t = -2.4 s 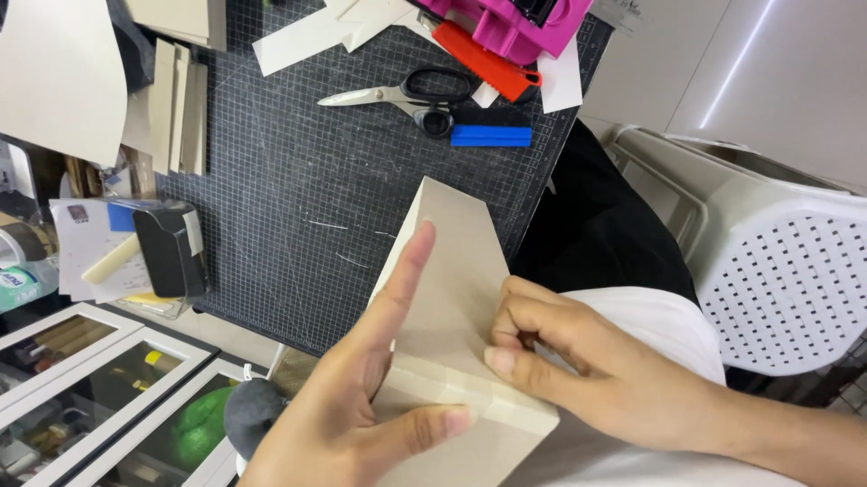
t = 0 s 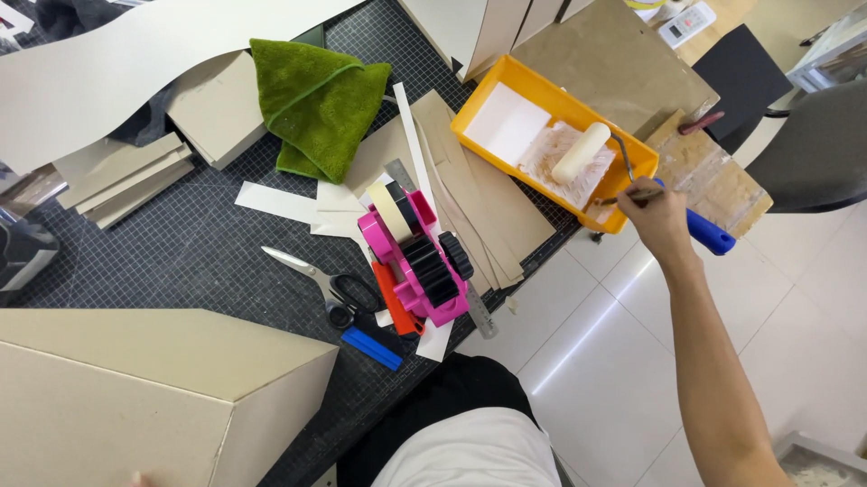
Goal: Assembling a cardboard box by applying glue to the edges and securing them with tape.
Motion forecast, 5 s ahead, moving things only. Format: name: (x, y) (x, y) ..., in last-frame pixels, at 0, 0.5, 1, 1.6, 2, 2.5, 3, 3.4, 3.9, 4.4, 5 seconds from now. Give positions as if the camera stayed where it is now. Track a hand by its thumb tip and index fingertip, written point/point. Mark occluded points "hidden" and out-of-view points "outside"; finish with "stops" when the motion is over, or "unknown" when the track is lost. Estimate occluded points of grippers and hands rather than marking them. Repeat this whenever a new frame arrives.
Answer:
beige cardboard box: hidden (59, 441) (27, 486) outside outside outside outside outside outside outside outside
wooden-handled glue brush: (634, 196) (616, 200) (556, 261) (386, 432) (399, 468) (392, 467) outside outside outside outside (384, 454)

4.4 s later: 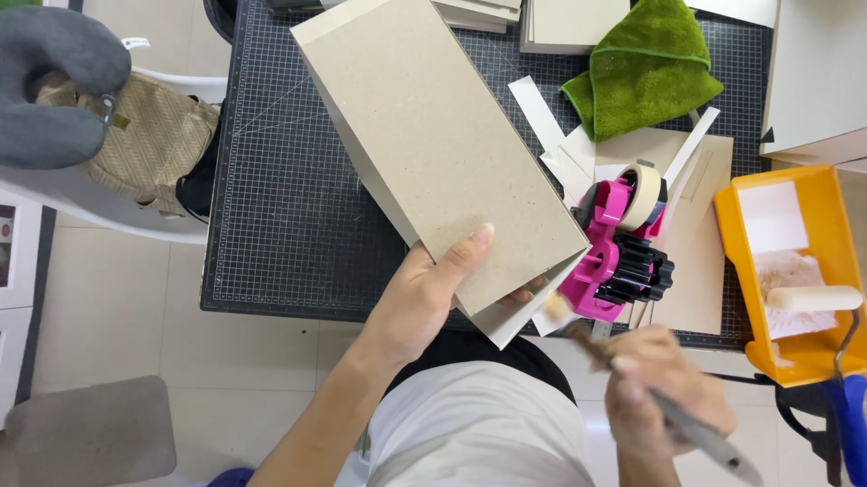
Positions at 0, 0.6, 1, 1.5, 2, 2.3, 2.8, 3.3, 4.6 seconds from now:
beige cardboard box: (438, 157) (437, 158) (432, 162) (433, 160) (435, 164) (438, 162) (440, 156) (449, 151) (435, 205)
wooden-handled glue brush: (648, 388) (697, 366) (724, 335) (738, 315) (716, 260) (712, 258) (747, 259) (766, 302) outside
left hand: (485, 231)/(517, 219) (489, 234)/(520, 230) (485, 238)/(520, 241) (481, 235)/(508, 210) (486, 236)/(517, 227) (488, 234)/(516, 219) (495, 232)/(519, 219) (502, 231)/(520, 210) (458, 305)/(453, 273)
right hand: (624, 383)/(621, 375) (670, 358)/(670, 340) (702, 315)/(701, 302) (745, 308)/(723, 293) (641, 257)/(636, 266) (613, 261)/(620, 275) (731, 265)/(698, 267) (720, 291)/(703, 283) (544, 381)/(660, 252)

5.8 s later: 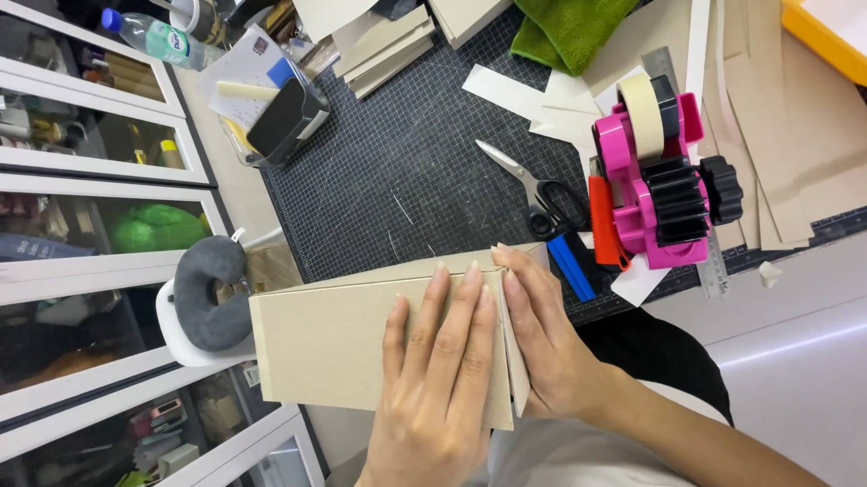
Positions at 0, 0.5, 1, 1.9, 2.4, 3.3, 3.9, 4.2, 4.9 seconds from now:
beige cardboard box: (393, 338) (395, 333) (399, 327) (403, 330) (406, 332) (416, 333) (413, 328) (404, 333) (417, 326)
wooden-handled glue brush: outside outside outside outside outside outside outside outside (671, 387)
left hand: (469, 360)/(490, 299) (471, 371)/(494, 300) (467, 369)/(497, 298) (482, 379)/(496, 302) (535, 427)/(498, 304) (518, 417)/(495, 316) (524, 412)/(513, 398) (538, 409)/(504, 400) (535, 390)/(506, 391)
right hand: (491, 365)/(511, 281) (491, 360)/(511, 283) (491, 357)/(512, 282) (496, 353)/(515, 281) (529, 413)/(518, 318) (575, 374)/(559, 286) outside unknown

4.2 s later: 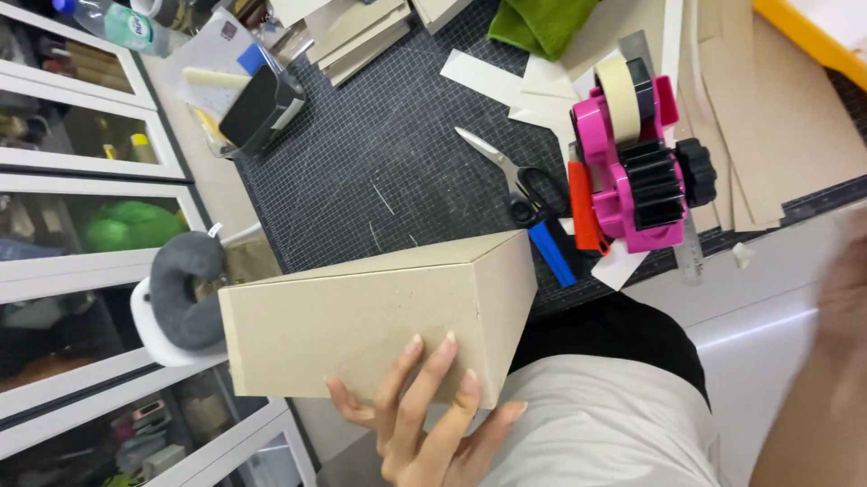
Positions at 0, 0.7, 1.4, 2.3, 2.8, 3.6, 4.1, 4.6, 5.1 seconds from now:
beige cardboard box: (379, 325) (393, 317) (392, 319) (396, 320) (397, 321) (393, 320) (396, 321) (395, 326) (392, 333)
wooden-handled glue brush: outside (647, 368) (636, 331) (668, 242) (644, 252) (662, 302) (675, 415) (669, 243) (676, 188)
left hand: (516, 397)/(481, 389) (513, 378)/(483, 380) (507, 374)/(482, 385) (507, 379)/(483, 388) stops

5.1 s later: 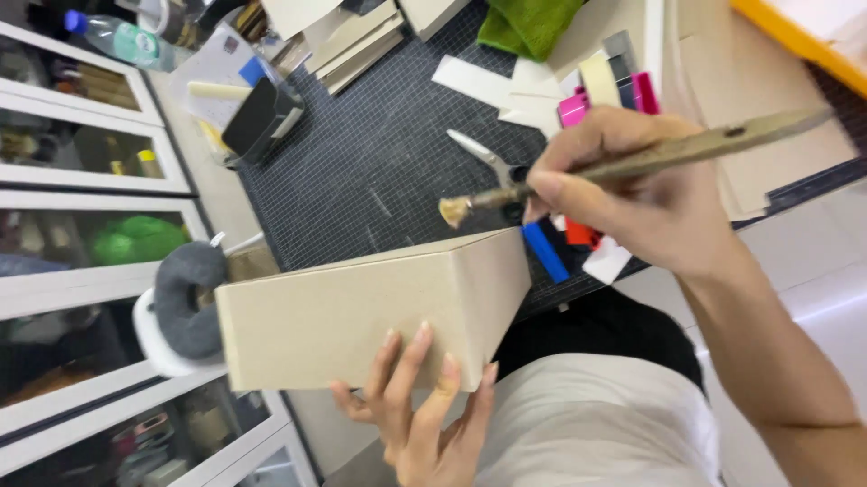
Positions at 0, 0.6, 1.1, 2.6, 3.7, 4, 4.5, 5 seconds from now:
beige cardboard box: (375, 317) (345, 326) (303, 326) (305, 264) (329, 245) stops
wooden-handled glue brush: (630, 165) outside outside stops
pink tape dispenser: (607, 92) (607, 92) (563, 146) (618, 158) stops
piece of masking tape: hidden hidden hidden (542, 185) (466, 290) (470, 292) (464, 288) (461, 286)
left hand: (488, 364)/(459, 374) (450, 363)/(461, 377) (448, 364)/(433, 295) (392, 250)/(406, 256) (410, 259)/(416, 248) (410, 254)/(416, 244) stops
right hand: (541, 185)/(546, 189) outside (680, 150)/(647, 139) (551, 186)/(561, 193) (470, 281)/(477, 285) (473, 282)/(479, 288) (467, 278)/(469, 281) (467, 276)/(473, 278)

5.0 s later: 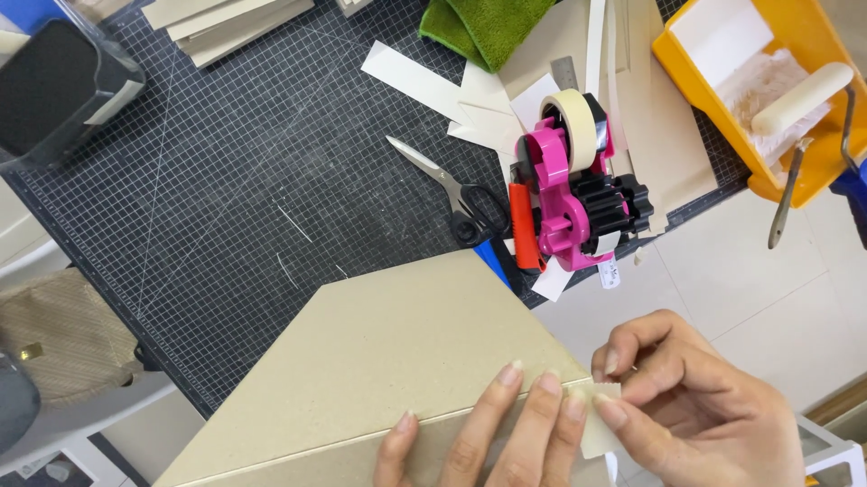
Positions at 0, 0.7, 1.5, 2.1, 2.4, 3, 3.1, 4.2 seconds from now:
beige cardboard box: (396, 386) (401, 402) (447, 427) (460, 424) (461, 425) (495, 433) (492, 435) (505, 477)
left hand: (557, 403)/(581, 393) (559, 410)/(584, 396) (577, 428)/(608, 389) (585, 402)/(612, 398) (576, 398)/(604, 395) (575, 443)/(600, 386) (570, 444)/(602, 387) (579, 453)/(633, 444)
right hand: (600, 403)/(617, 410) (575, 434)/(575, 378) (628, 378)/(621, 422) (613, 393)/(598, 434) (605, 388)/(557, 334) (617, 370)/(572, 366) (617, 367)/(576, 368) (636, 245)/(652, 239)

